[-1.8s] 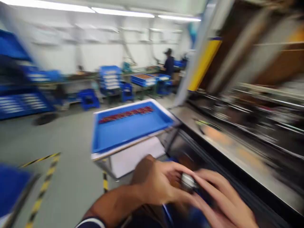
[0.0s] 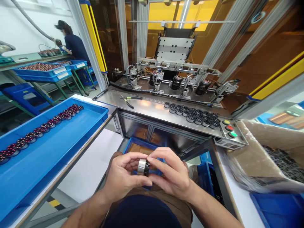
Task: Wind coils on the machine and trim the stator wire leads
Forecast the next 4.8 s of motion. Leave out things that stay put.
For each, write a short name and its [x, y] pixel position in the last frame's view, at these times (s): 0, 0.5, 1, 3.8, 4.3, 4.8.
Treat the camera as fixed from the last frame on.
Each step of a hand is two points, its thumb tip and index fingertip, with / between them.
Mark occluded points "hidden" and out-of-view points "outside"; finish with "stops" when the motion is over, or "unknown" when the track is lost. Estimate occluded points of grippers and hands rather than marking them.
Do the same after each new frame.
unwound steel stator core: [143, 167] [143, 171] [143, 174] [158, 158] [150, 111] [154, 45]

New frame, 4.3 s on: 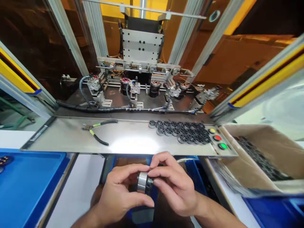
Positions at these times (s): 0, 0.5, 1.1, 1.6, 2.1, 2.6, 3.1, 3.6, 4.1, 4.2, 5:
green-and-black cutting pliers: [95, 130] [95, 130] [95, 130] [95, 130] [95, 130] [95, 130] [95, 130] [103, 133] [60, 81] [62, 77] [83, 86]
unwound steel stator core: [144, 183] [135, 96] hidden [159, 30] [134, 95] [143, 125] stops
left hand: [156, 207]/[150, 169] [164, 124]/[153, 62] unknown

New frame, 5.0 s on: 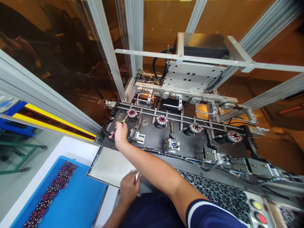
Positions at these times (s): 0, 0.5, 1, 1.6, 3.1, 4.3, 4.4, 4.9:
green-and-black cutting pliers: [123, 122] [123, 122] [129, 148] [156, 132] [201, 143] [265, 166] [256, 161] [253, 155]
left hand: [140, 176]/[138, 173] [139, 176]/[138, 173] [139, 176]/[137, 170] [140, 175]/[137, 171] [140, 174]/[135, 170] stops
right hand: [117, 122]/[117, 123] [118, 119]/[117, 121] [125, 162]/[125, 145] [151, 131]/[151, 132] [198, 144]/[194, 145] [264, 172]/[251, 164] [256, 166]/[246, 161] [253, 157]/[245, 156]

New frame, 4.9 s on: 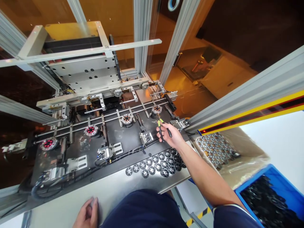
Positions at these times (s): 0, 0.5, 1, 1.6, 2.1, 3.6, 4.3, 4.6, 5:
green-and-black cutting pliers: [161, 123] [162, 123] [117, 192] [110, 189] stops
red-wire wound stator: [49, 144] [49, 144] [49, 144] [49, 144] [50, 148] [50, 146] [71, 218] [74, 215] [72, 215]
red-wire wound stator: [91, 130] [91, 130] [91, 130] [91, 130] [91, 132] [83, 130] [92, 207] [83, 207] [83, 207]
left hand: [94, 203]/[90, 200] [95, 202]/[91, 200] [106, 202]/[109, 199] [90, 206]/[89, 202] [47, 148]/[46, 140] [52, 145]/[52, 139] [77, 216]/[76, 209] [81, 214]/[77, 208] [78, 166]/[80, 154]
right hand: [163, 125]/[161, 125] [164, 127]/[160, 125] [123, 208]/[112, 195] [117, 204]/[112, 192] [91, 137]/[84, 133] [75, 139]/[75, 134] [92, 215]/[90, 213] [89, 216]/[84, 213] [153, 117]/[152, 114]

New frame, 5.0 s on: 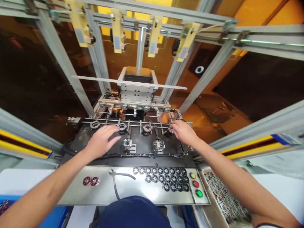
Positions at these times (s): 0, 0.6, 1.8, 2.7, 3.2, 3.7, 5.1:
unwound steel stator core: [136, 170] [136, 170] [136, 170] [136, 170] [136, 170] [136, 170] [100, 195]
copper-wire wound stator: [147, 128] [147, 128] [145, 136] [107, 152] [82, 194] [82, 191] [82, 191]
copper-wire wound stator: [171, 129] [170, 131] hidden [171, 133] [95, 193] [93, 190] [93, 190]
left hand: [118, 139]/[120, 134] [146, 131]/[149, 127] [145, 141]/[143, 136] [111, 159]/[96, 151] [85, 195]/[81, 191] [94, 203]/[87, 196] [85, 199]/[95, 186]

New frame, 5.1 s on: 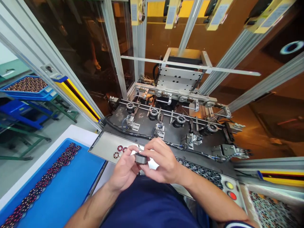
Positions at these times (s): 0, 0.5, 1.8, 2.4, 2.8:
unwound steel stator core: [141, 158] [142, 160] [131, 107] stops
left hand: [133, 156]/[138, 150] [141, 164]/[141, 154] [120, 152]/[111, 146] [121, 151]/[113, 145] [121, 151]/[114, 145]
right hand: [143, 163]/[140, 155] [148, 165]/[142, 158] [129, 108]/[128, 106] [129, 109]/[129, 107] [137, 110]/[130, 107]

